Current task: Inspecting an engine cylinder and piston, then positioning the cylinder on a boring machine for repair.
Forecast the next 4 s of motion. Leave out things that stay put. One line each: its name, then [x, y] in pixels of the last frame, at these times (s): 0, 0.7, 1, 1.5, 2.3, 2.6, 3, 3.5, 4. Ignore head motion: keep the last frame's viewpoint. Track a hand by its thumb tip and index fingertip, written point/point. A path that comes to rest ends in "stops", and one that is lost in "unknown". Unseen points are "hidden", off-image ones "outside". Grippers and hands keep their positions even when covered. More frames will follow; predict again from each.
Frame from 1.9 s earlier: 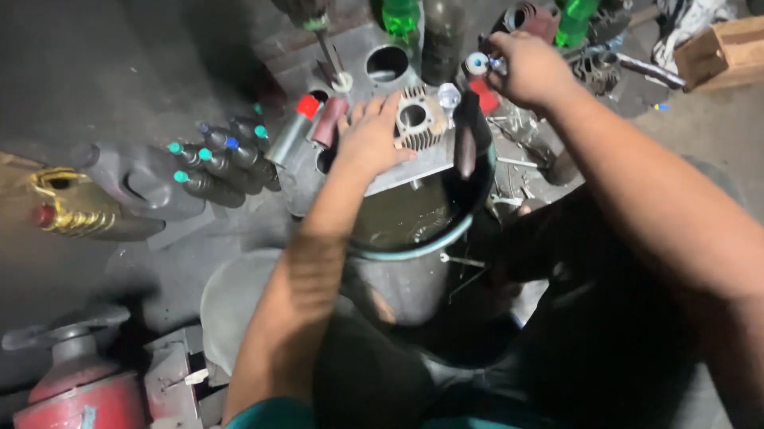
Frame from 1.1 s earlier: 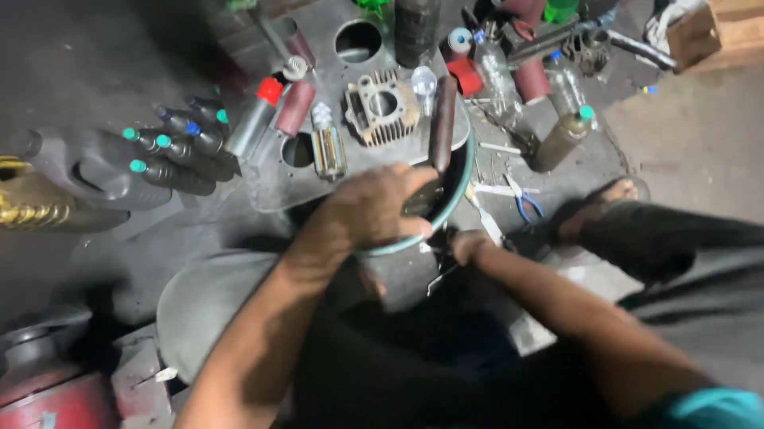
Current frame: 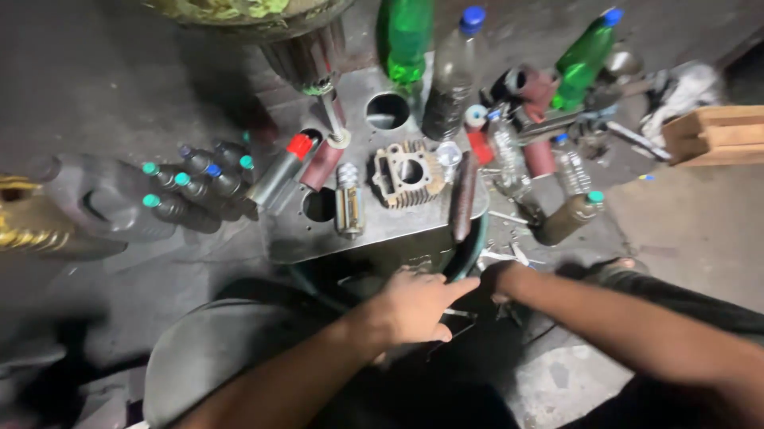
finned engine cylinder block: [408, 174] [408, 174] [408, 174] [408, 174] [408, 174] [408, 174] [408, 174] [386, 191] [450, 174]
long thin metal bolt: hidden [467, 211] [482, 236] [483, 241] [483, 243] [472, 236] [437, 260] [401, 239] hidden
left hand: [446, 339]/[468, 281] [463, 222]/[462, 214] [469, 248]/[465, 246] [473, 251]/[469, 248] [473, 252]/[469, 251] [466, 245]/[462, 246] [425, 261]/[420, 264] [407, 242]/[413, 247] [416, 211]/[413, 201]
right hand: [492, 300]/[486, 289] [489, 207]/[475, 207] [503, 248]/[482, 239] [512, 245]/[483, 241] [508, 236]/[483, 239] [489, 218]/[479, 235] [451, 176]/[441, 184] [396, 219]/[402, 190] [476, 143]/[461, 161]

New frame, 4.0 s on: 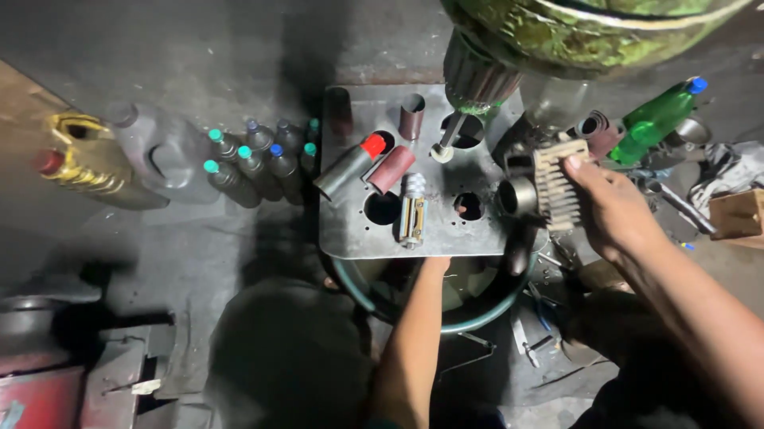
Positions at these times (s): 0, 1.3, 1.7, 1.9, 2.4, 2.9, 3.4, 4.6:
finned engine cylinder block: [552, 185] [510, 217] [484, 203] [474, 200] [462, 192] [466, 186] [474, 183] [436, 190]
left hand: [455, 214]/[454, 203] [406, 267]/[406, 252] [381, 286]/[382, 270] [377, 289]/[378, 275] [365, 297]/[366, 283] [364, 298]/[366, 285] [397, 205]/[398, 198] [405, 205]/[416, 189]
right hand: [572, 160]/[546, 174] [538, 204]/[520, 216] [511, 201]/[495, 198] [500, 196]/[487, 196] [483, 193]/[470, 190] [487, 193]/[476, 188] [487, 199]/[487, 185] [438, 175]/[434, 166]

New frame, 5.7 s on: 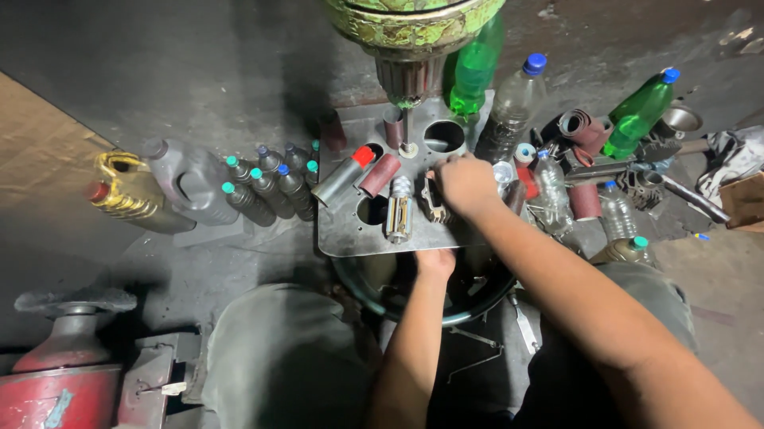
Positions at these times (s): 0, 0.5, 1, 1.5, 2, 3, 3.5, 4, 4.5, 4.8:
small silver wrench: [476, 337] [476, 337] [476, 337] [476, 337] [476, 337] hidden hidden [501, 317] [526, 270] [485, 329]
silver combination wrench: hidden hidden hidden hidden hidden hidden hidden hidden [539, 243] [581, 172]
left hand: [417, 221]/[428, 209] [417, 219]/[430, 203] [416, 223]/[428, 209] [418, 222]/[431, 208] [436, 234]/[443, 230] [494, 332]/[493, 326] [486, 337]/[483, 339] [508, 314]/[503, 311] [531, 260]/[528, 268] [513, 286]/[515, 296]
right hand: [432, 174]/[444, 170] [444, 155]/[459, 164] [444, 176]/[446, 169] [450, 182]/[454, 181] [445, 174]/[458, 178] [511, 348]/[518, 351] [504, 339]/[515, 345] [508, 317]/[508, 313] [531, 248]/[527, 255] [574, 169]/[554, 171]

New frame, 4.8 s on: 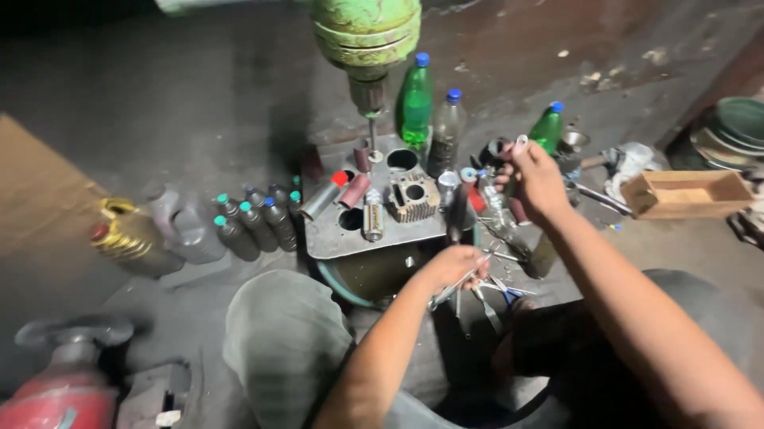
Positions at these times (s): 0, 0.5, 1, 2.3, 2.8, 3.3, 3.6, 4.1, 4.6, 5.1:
small silver wrench: [457, 284] [432, 272] [434, 262] [441, 261] [432, 269] [446, 279] hidden hidden hidden hidden
silver combination wrench: [514, 155] [449, 176] [443, 184] [445, 188] [442, 188] [416, 220] [390, 208] [395, 207] [394, 172] [455, 183]
left hand: [480, 256]/[483, 264] [426, 239]/[425, 235] [414, 215]/[425, 207] [414, 206]/[429, 193] [415, 217]/[427, 207] [431, 235]/[442, 231] [430, 236]/[431, 228] [439, 248]/[434, 241] [441, 250]/[440, 241] [450, 253]/[453, 251]
right hand: [509, 153]/[497, 156] [448, 180]/[441, 171] [444, 189]/[437, 179] [445, 193]/[439, 186] [445, 200]/[439, 187] [420, 235]/[413, 226] [405, 206]/[399, 199] [402, 211]/[400, 207] [397, 173]/[401, 171] [462, 173]/[468, 165]

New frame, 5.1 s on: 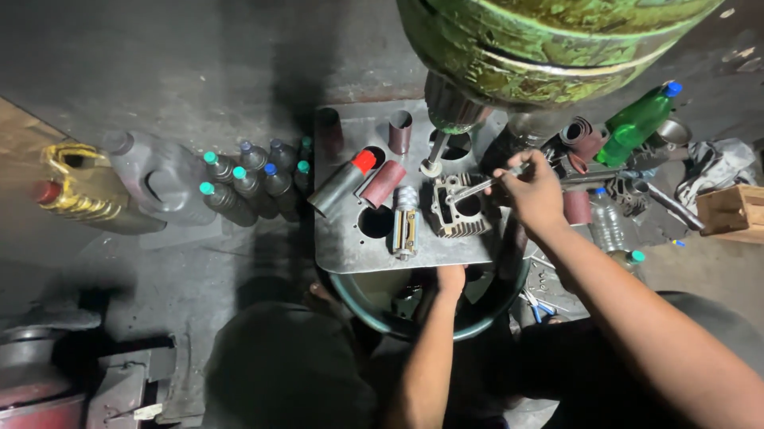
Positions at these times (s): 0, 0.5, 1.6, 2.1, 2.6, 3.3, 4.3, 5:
silver combination wrench: [487, 185] [486, 179] [458, 208] [447, 213] [442, 216] [469, 212] [479, 185] [478, 192]
left hand: [457, 248]/[459, 245] [452, 247]/[456, 246] [444, 241]/[444, 229] [462, 248]/[455, 229] [452, 243]/[449, 233] [452, 243]/[457, 241] stops
right hand: [498, 173]/[507, 163] [508, 173]/[518, 172] [469, 235]/[487, 220] [438, 260]/[440, 233] [436, 242]/[435, 245] [484, 241]/[478, 219] [513, 179]/[509, 176] [478, 239]/[503, 184]

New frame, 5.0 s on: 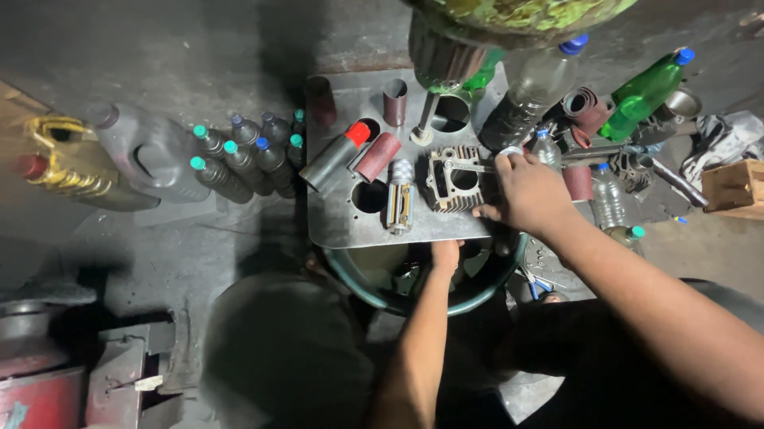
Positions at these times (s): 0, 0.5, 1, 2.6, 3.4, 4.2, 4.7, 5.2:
silver combination wrench: [477, 168] [471, 171] [465, 168] [469, 165] [478, 166] [508, 161] [530, 158] hidden
left hand: [450, 223]/[457, 222] [452, 226]/[449, 212] [443, 219]/[445, 214] [462, 225]/[479, 222] [446, 217]/[452, 207] [506, 240]/[502, 245] [514, 201]/[502, 201] [425, 205]/[392, 179]
right hand: [477, 217]/[503, 159] [489, 198]/[500, 179] [466, 199]/[489, 174] [494, 186]/[490, 164] [502, 189]/[499, 164] [619, 192]/[647, 167] [535, 145]/[543, 121] [472, 183]/[473, 161]

